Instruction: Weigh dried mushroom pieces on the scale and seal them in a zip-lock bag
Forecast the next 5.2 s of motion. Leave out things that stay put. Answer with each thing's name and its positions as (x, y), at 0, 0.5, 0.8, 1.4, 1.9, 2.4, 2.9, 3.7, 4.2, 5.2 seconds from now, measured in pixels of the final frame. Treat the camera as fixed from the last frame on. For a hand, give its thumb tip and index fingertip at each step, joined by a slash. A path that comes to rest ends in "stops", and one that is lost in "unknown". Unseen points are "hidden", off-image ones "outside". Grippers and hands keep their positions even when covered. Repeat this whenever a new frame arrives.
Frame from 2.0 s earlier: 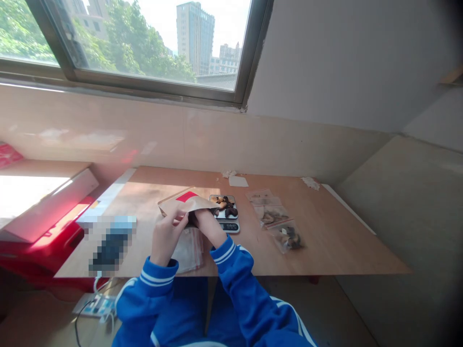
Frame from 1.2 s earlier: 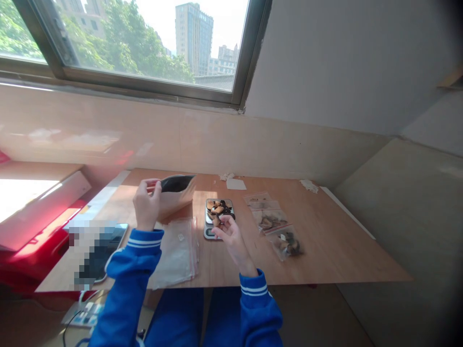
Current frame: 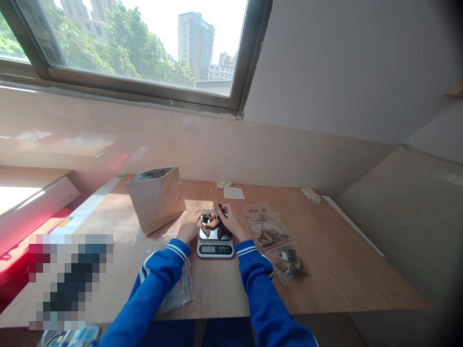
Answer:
clear zip-lock bag: (176, 284) (176, 284) (176, 284) (176, 284) (176, 284) (176, 284) (176, 284) (176, 284) (176, 284) (164, 278)
long dark mushroom slice: (222, 209) (219, 201) (224, 199) (247, 239) (245, 240) (244, 240) (244, 239) (257, 252) (242, 255) (252, 258)
left hand: (200, 218)/(206, 215) (203, 214)/(203, 214) (201, 216)/(201, 213) (204, 215)/(203, 216) (214, 199)/(216, 198) unknown
right hand: (219, 211)/(221, 210) (218, 202)/(220, 201) (221, 200)/(224, 200) (244, 238)/(245, 237) (242, 240)/(242, 239) (241, 240)/(241, 239) (241, 240)/(242, 238) (254, 253)/(255, 250) (240, 263)/(237, 258) (199, 272)/(198, 267)

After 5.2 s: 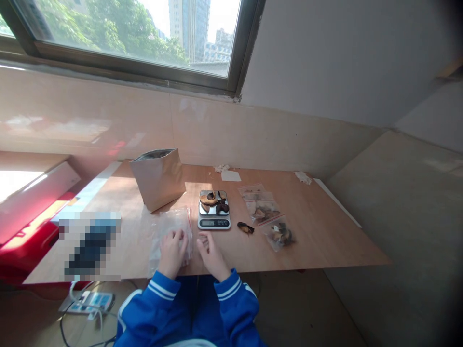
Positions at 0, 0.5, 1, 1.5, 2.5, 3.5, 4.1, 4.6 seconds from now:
clear zip-lock bag: (172, 239) (179, 229) (184, 210) (185, 211) (186, 210) (182, 211) stops
dark curved mushroom piece: (223, 207) (223, 207) (223, 208) (221, 206) (192, 207) (189, 208) stops
long tan mushroom slice: (209, 201) (209, 201) (209, 201) (209, 201) (209, 201) (207, 201) (207, 198) (199, 206)
left hand: (186, 237)/(186, 238) (176, 225)/(175, 234) (185, 205)/(182, 217) (189, 207)/(186, 222) (186, 210)/(191, 210) (184, 211)/(187, 209) (186, 213)/(189, 211) (186, 212)/(190, 215)
right hand: (201, 240)/(200, 236) (211, 225)/(209, 232) (225, 211)/(228, 205) (221, 208)/(225, 206) (223, 207)/(220, 203) (206, 210)/(206, 204) (208, 196)/(205, 194) (201, 202)/(198, 202)

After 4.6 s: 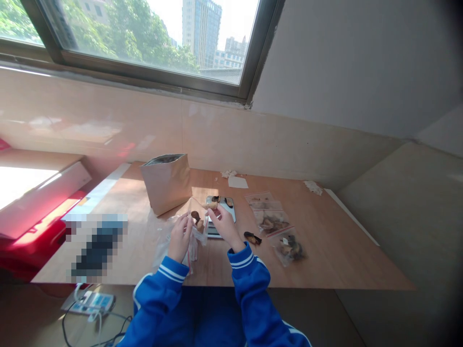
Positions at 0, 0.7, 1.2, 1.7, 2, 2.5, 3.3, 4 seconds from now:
clear zip-lock bag: (193, 225) (195, 225) (195, 225) (197, 228) (197, 229) (199, 228) (200, 228) (207, 226)
long tan mushroom slice: (205, 213) (201, 228) (201, 229) (202, 229) (203, 229) (204, 230) (206, 228) hidden
small brown mushroom pieces: (213, 200) (214, 204) (215, 204) (204, 207) (202, 214) (201, 219) (201, 216) hidden
small dark mushroom sliver: (229, 202) (229, 202) (229, 202) (229, 202) (229, 202) (215, 202) hidden hidden
right hand: (208, 209)/(205, 208) (210, 208)/(214, 197) (212, 204)/(211, 204) (197, 209)/(196, 209) (197, 218)/(197, 213) (211, 198)/(207, 194) (213, 212)/(208, 212) (214, 225)/(210, 218)

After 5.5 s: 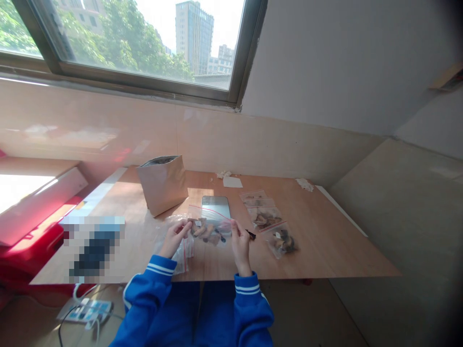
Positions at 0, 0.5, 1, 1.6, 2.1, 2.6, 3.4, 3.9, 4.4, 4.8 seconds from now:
clear zip-lock bag: (211, 227) (209, 236) stops
left hand: (191, 224)/(191, 229) (193, 223)/(193, 225) (192, 226)/(192, 225) (191, 224)/(191, 225) (195, 226)/(194, 225) (195, 226)/(194, 226) (198, 228)/(199, 227) (201, 229)/(201, 228) (202, 228)/(201, 228) (205, 231)/(205, 230)
right hand: (233, 221)/(223, 222) (229, 223)/(223, 231) (231, 226)/(226, 225) (231, 226)/(227, 227) (225, 228)/(224, 226) (227, 228)/(226, 228) (223, 229)/(222, 230) (221, 230)/(220, 231) stops

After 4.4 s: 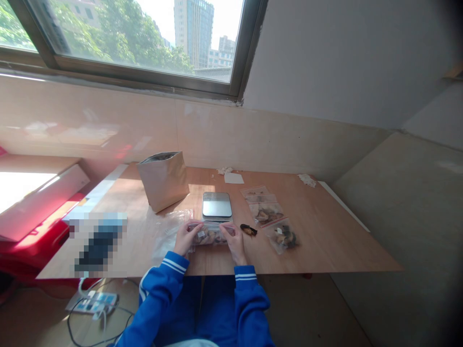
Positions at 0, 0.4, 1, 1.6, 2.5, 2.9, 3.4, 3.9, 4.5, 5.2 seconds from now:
clear zip-lock bag: (211, 234) (211, 235) (211, 235) (210, 238) (214, 235) (213, 237) (252, 199) (247, 199) stops
long dark mushroom slice: (249, 230) (249, 230) (249, 230) (249, 230) (249, 230) (249, 230) (249, 230) (244, 224) (220, 199) (219, 201)
left hand: (203, 224)/(203, 224) (207, 227)/(207, 226) (209, 227)/(208, 226) (210, 228)/(211, 228) (206, 221)/(209, 224) (194, 216)/(207, 224) (184, 221)/(192, 228) (177, 223)/(184, 232) (185, 229)/(191, 238) (187, 231)/(192, 240)
right hand: (221, 226)/(221, 227) (220, 227)/(220, 227) (219, 227)/(217, 228) (214, 229)/(212, 230) (226, 222)/(220, 225) (239, 222)/(226, 227) (275, 181)/(264, 192) (240, 220)/(237, 217) (220, 198)/(214, 193) (247, 224)/(243, 216)

